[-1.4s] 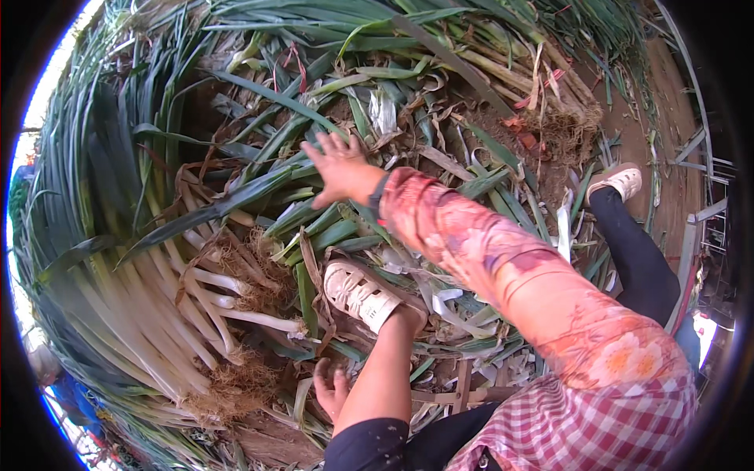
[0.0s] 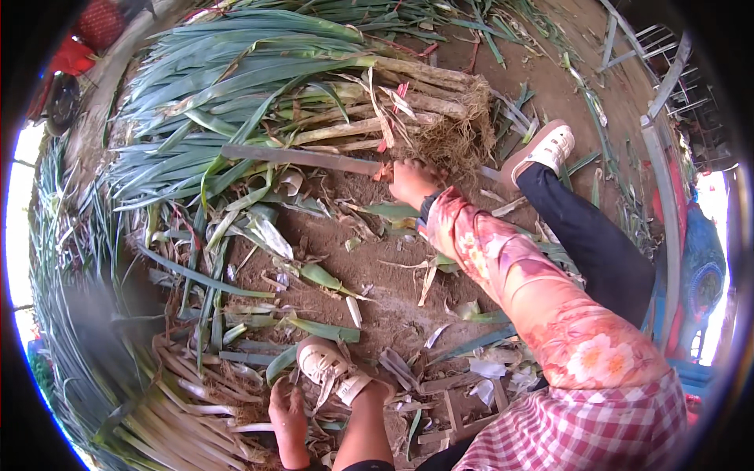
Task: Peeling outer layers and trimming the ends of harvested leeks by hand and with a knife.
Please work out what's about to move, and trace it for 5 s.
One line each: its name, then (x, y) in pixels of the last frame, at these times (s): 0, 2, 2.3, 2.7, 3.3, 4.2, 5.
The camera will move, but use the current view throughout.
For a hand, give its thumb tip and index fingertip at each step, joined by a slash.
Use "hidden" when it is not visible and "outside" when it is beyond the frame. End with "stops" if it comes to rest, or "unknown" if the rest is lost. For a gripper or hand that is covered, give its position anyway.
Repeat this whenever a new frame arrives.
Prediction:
long knife with red-wrapped handle: (330, 162) (355, 300) stops
red plastic tie strap: (397, 104) (337, 353) (327, 335) (307, 367) hidden hidden hidden
leek: hidden hidden (289, 168) (317, 288) (354, 269) outside outside
left hand: (297, 394)/(289, 382) (348, 443)/(356, 448) (365, 404)/(369, 408) (343, 382)/(351, 390) unknown
right hand: (399, 167)/(402, 162) (305, 150)/(316, 130) (329, 156)/(341, 139) (391, 322)/(405, 317) (472, 298)/(481, 290) (454, 459)/(451, 427) (482, 381)/(477, 363)

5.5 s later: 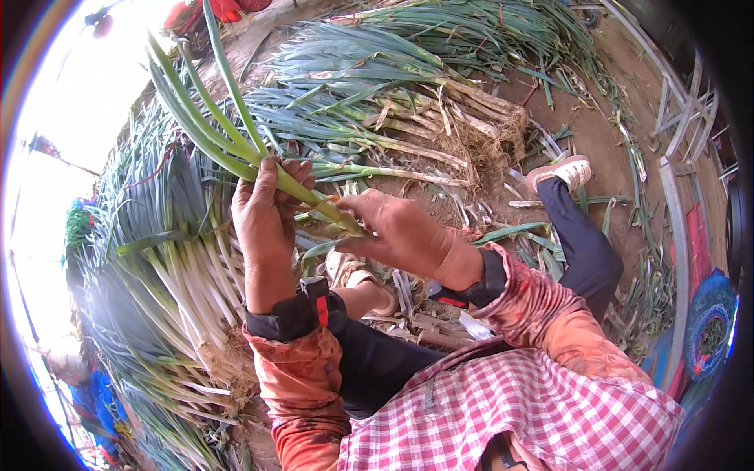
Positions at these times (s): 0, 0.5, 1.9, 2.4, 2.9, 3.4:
leek: (295, 190) (275, 200) (278, 207) (273, 219) (278, 219) (286, 214)
left hand: (269, 163)/(276, 162) (239, 176)/(241, 176) (214, 181)/(232, 167) (217, 179)/(233, 204) (219, 170)/(235, 195) (252, 158)/(264, 181)
right hand: (351, 239)/(349, 205) (408, 254)/(403, 246) (332, 212)/(334, 234) (393, 234)/(397, 231) (431, 202)/(436, 190) (334, 234)/(331, 228)

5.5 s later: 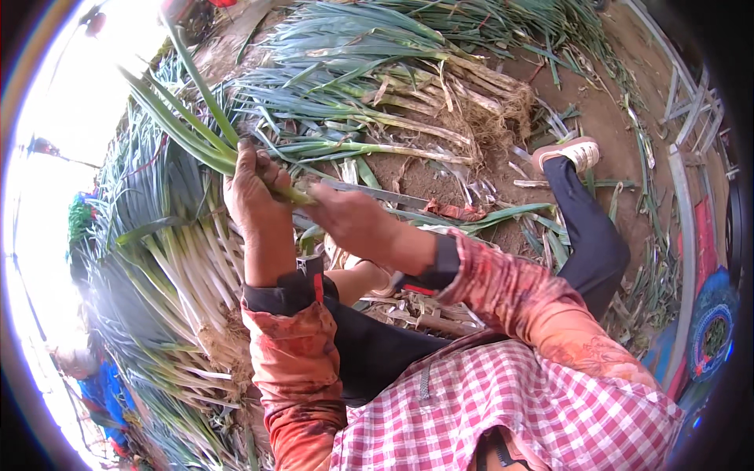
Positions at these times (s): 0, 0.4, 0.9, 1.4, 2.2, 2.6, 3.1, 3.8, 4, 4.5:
leek: (280, 190) (260, 203) (301, 194) (153, 84) hidden hidden hidden hidden hidden hidden
leek: hidden hidden hidden hidden (379, 126) (373, 134) (322, 163) (345, 141) (371, 120) (320, 167)
left hand: (239, 143)/(246, 150) (183, 172)/(190, 175) (272, 160)/(273, 164) (226, 195)/(196, 191) (258, 229)/(253, 211) (277, 234)/(277, 218) (283, 198)/(278, 183) (389, 182)/(388, 185) (478, 304)/(470, 300) (283, 150)/(295, 147)
right hand: (316, 215)/(316, 200) (476, 242)/(478, 254) (453, 280)/(454, 270) (188, 93)/(202, 65) (440, 157)/(442, 143) (435, 161)/(438, 155) (460, 223)/(438, 228) (467, 235)/(447, 222) (470, 203)/(453, 199) (469, 248)/(461, 220)

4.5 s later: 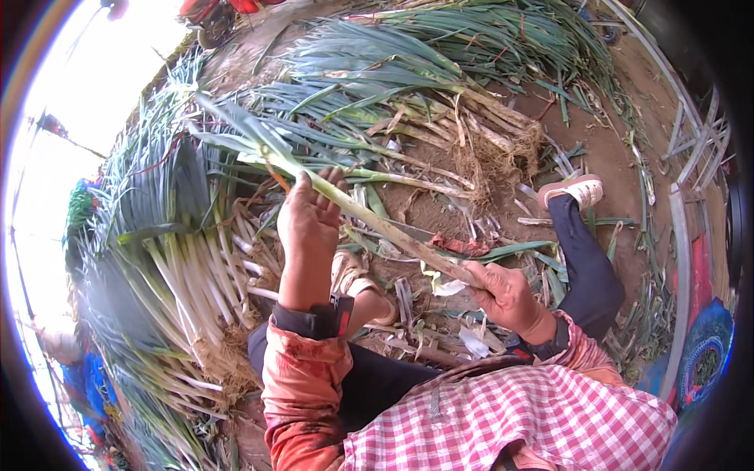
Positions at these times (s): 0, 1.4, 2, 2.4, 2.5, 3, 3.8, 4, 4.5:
leek: (336, 195) (290, 207) (270, 208) (258, 223) (278, 198) (334, 167) (337, 190) (297, 159) hidden
left hand: (302, 176)/(313, 173) (233, 184)/(245, 180) (190, 201)/(202, 208) (192, 205)/(197, 200) (238, 180)/(242, 177) (355, 181)/(359, 180) (366, 203)/(360, 202) (336, 204)/(301, 185) (280, 251)/(268, 224)
right hand: (477, 287)/(472, 260) (454, 172)/(461, 187) (394, 265)/(404, 202) (514, 256)/(523, 255) (515, 238)/(523, 233) (376, 110)/(388, 125) (458, 303)/(462, 299) (413, 266)/(411, 255) (378, 198)/(386, 194)

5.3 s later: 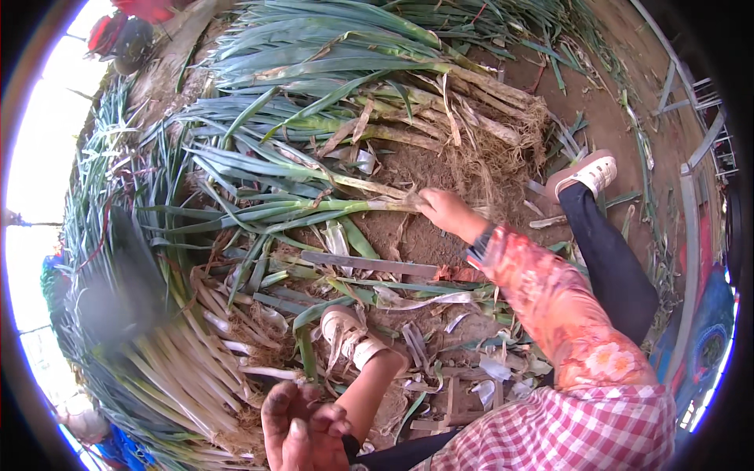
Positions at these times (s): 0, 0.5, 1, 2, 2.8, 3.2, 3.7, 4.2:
leek: (316, 208) (293, 385) (259, 386) (266, 410) (232, 360) (249, 444) (244, 457) (234, 439)
leek: (330, 178) (353, 332) (359, 261) (387, 372) stops
left hand: (279, 450)/(271, 411) (210, 381)/(211, 350) (155, 407)/(154, 388) (165, 383)/(173, 385) (120, 400)/(135, 412) (121, 416)/(142, 424) (122, 435)/(152, 441) (115, 417)/(129, 401)
right hand: (423, 211)/(425, 201) (469, 383)/(463, 365) (510, 308)/(515, 300) (500, 310)/(494, 319) (549, 240)/(545, 218) (495, 309)/(514, 312) (427, 402)/(425, 371) (384, 405)/(388, 394)

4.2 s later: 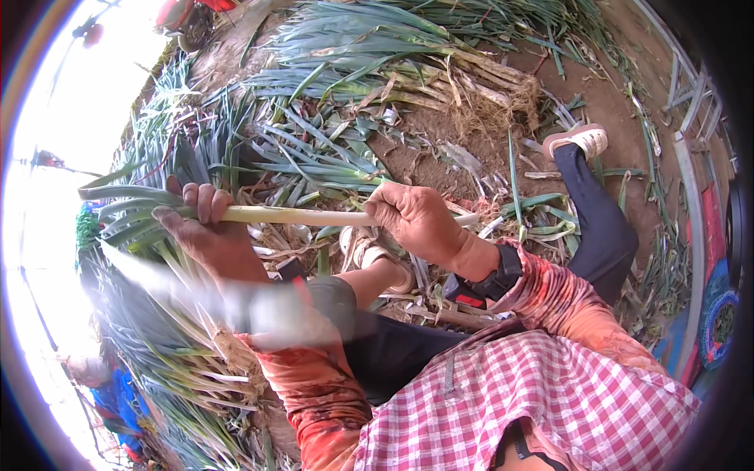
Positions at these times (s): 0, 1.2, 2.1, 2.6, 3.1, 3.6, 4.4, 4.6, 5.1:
leek: (253, 214) (293, 196) hidden hidden hidden hidden hidden hidden hidden
leek: (353, 180) (353, 180) (353, 180) (380, 185) (385, 183) (379, 177) (423, 105) (433, 109) (402, 171)
left hand: (155, 212)/(182, 189) (210, 168)/(243, 162) (265, 169)/(240, 160) (266, 196)/(263, 177) (291, 176)/(293, 163) (309, 171)/(308, 171) (450, 256)/(456, 266) (443, 226)/(437, 231) (404, 180)/(405, 185)
right hand: (372, 212)/(377, 212) (352, 233)/(331, 197) (240, 84)/(256, 69) (443, 214)/(448, 206) (459, 210)/(464, 205) (454, 228)/(459, 223) (474, 182)/(468, 171) (485, 190)/(482, 176) (481, 233)/(478, 210)

